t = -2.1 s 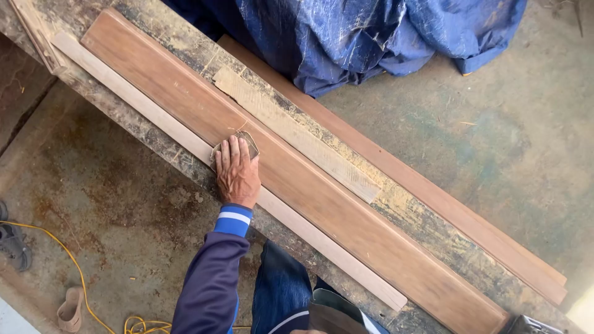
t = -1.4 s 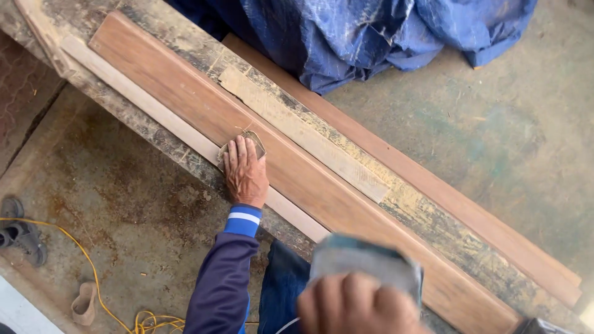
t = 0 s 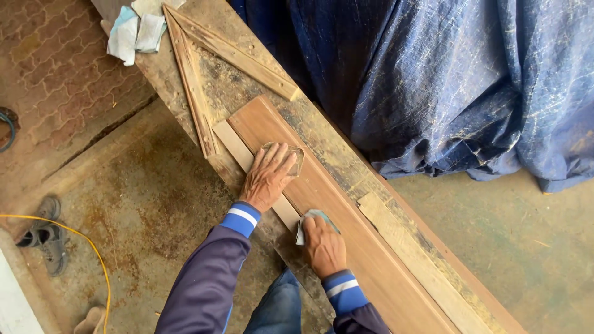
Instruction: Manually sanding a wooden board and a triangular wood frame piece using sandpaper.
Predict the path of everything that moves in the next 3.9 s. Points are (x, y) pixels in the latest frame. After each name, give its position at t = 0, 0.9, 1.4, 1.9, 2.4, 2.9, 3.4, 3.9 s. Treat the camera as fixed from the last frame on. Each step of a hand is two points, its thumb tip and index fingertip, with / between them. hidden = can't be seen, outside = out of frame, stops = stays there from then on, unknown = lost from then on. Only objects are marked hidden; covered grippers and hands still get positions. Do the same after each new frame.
blue-white folded sandpaper: (316, 224) (376, 257) (336, 202) outside (325, 191) (288, 158) (290, 152) (300, 166)
worn brown sandpaper pad: (285, 160) (277, 147) (273, 145) (272, 144) (257, 129) (255, 122) (256, 120) (255, 117)
wide reddish-brown wooden board: (351, 249) (352, 213) stops
left hand: (292, 177)/(293, 153) (283, 166)/(287, 141) (280, 164)/(283, 140) (277, 161)/(282, 137) (250, 148)/(270, 131) (247, 140)/(266, 124) stops
right hand: (311, 237)/(311, 230) (365, 267)/(371, 247) (335, 217)/(340, 201) (406, 333)/(418, 322) (318, 208)/(324, 182) (285, 171)/(294, 152) (283, 163)/(293, 145) (296, 174)/(310, 164)

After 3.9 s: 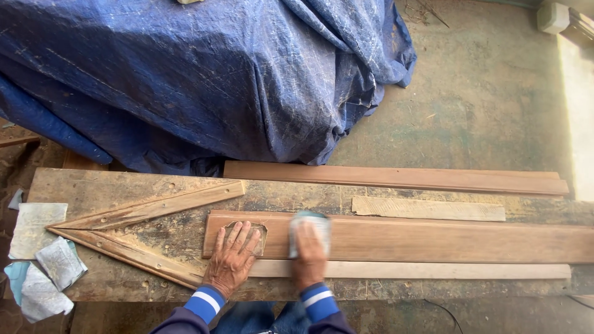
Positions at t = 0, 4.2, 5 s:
blue-white folded sandpaper: (309, 232) (523, 243) hidden
worn brown sandpaper pad: (246, 238) (438, 263) (471, 254)
left hand: (255, 256)/(257, 231) (450, 270)/(450, 257) (474, 265)/(473, 252)
right hand: (311, 240)/(314, 224) (515, 263)/(512, 241) unknown

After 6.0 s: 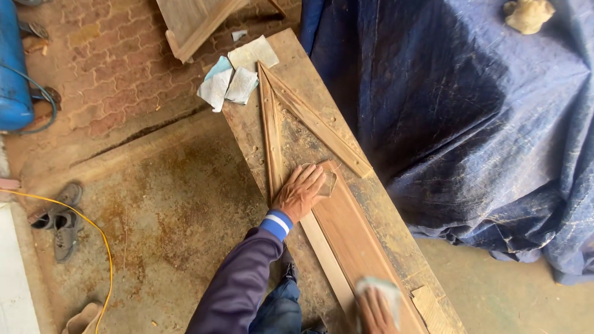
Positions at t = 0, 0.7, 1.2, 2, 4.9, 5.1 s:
blue-white folded sandpaper: hidden (330, 217) (339, 242) (322, 207) hidden outside
worn brown sandpaper pad: (319, 182) (313, 167) (311, 166) (309, 164) outside (345, 259)
left hand: (325, 197)/(323, 173) (318, 184)/(317, 157) (315, 183)/(315, 157) (314, 181)/(314, 153) outside (362, 276)/(359, 268)

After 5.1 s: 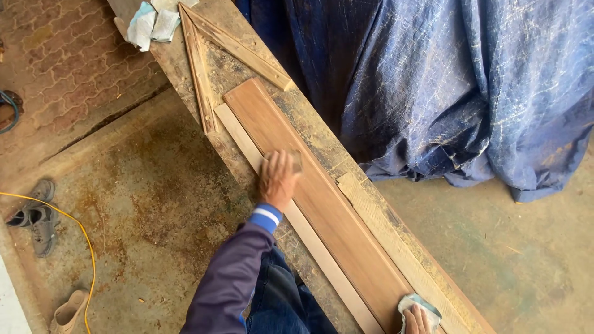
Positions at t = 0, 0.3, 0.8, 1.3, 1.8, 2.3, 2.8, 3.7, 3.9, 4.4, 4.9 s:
blue-white folded sandpaper: (419, 311) (421, 312) (414, 305) outside (303, 225) (338, 267) (326, 261) (351, 292) (292, 196) (296, 196) (296, 215)
worn brown sandpaper pad: (285, 162) (359, 279) (340, 253) (289, 179) (283, 170) (286, 164) (285, 165) (285, 160) (284, 159) (279, 139) (278, 140)
left hand: (304, 177)/(298, 168) (352, 268)/(354, 258) (344, 266)/(353, 252) (283, 193)/(298, 175) (269, 179)/(293, 173) (274, 172)/(296, 166) (272, 173)/(295, 167) (272, 168)/(296, 162) (268, 166)/(294, 164) (263, 142)/(287, 143) (265, 141)/(287, 142)
right hand: (404, 314)/(407, 309) (403, 308)/(405, 302) (402, 310)/(404, 302) outside (297, 237)/(309, 225) (325, 259)/(337, 257) (315, 252)/(327, 253) (335, 270)/(345, 275) (289, 198)/(302, 194) (291, 205)/(306, 200) (287, 212)/(300, 210)

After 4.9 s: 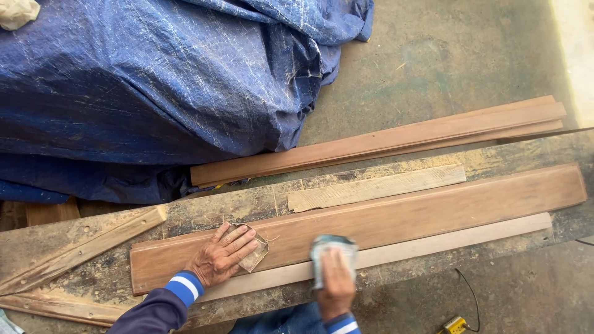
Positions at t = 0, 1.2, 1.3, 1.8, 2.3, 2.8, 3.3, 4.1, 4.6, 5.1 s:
blue-white folded sandpaper: (333, 257) (298, 248) (359, 225) (350, 238) (316, 252) (285, 260) (262, 267) (364, 239) (413, 224) (464, 210)
worn brown sandpaper pad: (248, 248) (247, 247) (247, 246) (243, 247) (249, 245) (244, 242) (213, 244) (204, 244) (305, 254) (423, 222)
wide reddish-brown wooden board: (362, 227) (362, 227) (362, 227) (362, 227) (362, 227) (362, 227) (362, 227) (362, 227) (372, 217) (394, 209)
left hand: (242, 261)/(256, 240) (241, 262)/(255, 239) (240, 263)/(254, 240) (236, 263)/(252, 240) (241, 261)/(257, 239) (239, 257)/(253, 235) (210, 259)/(219, 236) (203, 258)/(210, 236) (302, 268)/(316, 244) (412, 234)/(428, 215)
right hand: (326, 265)/(329, 252) (304, 255)/(301, 242) (358, 238)/(356, 224) (349, 245)/(349, 234) (322, 264)/(315, 248) (285, 273)/(279, 259) (267, 279)/(259, 265) (359, 249)/(359, 236) (407, 232)/(408, 221) (460, 220)/(456, 206)

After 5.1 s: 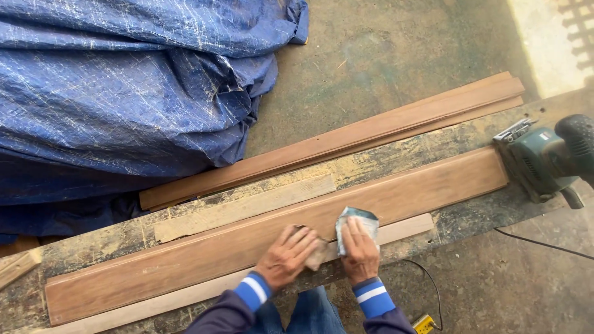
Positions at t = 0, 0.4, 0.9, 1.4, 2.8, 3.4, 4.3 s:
blue-white folded sandpaper: (357, 228) (347, 227) (354, 228) (363, 222) (337, 223) (355, 233) (256, 268)
worn brown sandpaper pad: (310, 247) (219, 269) (218, 270) (217, 272) (216, 275) (219, 270) (214, 271)
left hand: (302, 260)/(312, 239) (220, 282)/(225, 258) (218, 284)/(223, 260) (217, 286)/(222, 262) (213, 293)/(221, 265) (217, 288)/(223, 262) (213, 288)/(218, 262)
right hand: (354, 239)/(348, 225) (341, 241)/(338, 225) (339, 241)/(338, 226) (353, 237)/(349, 222) (330, 235)/(323, 222) (337, 244)/(331, 233) (254, 275)/(247, 262)

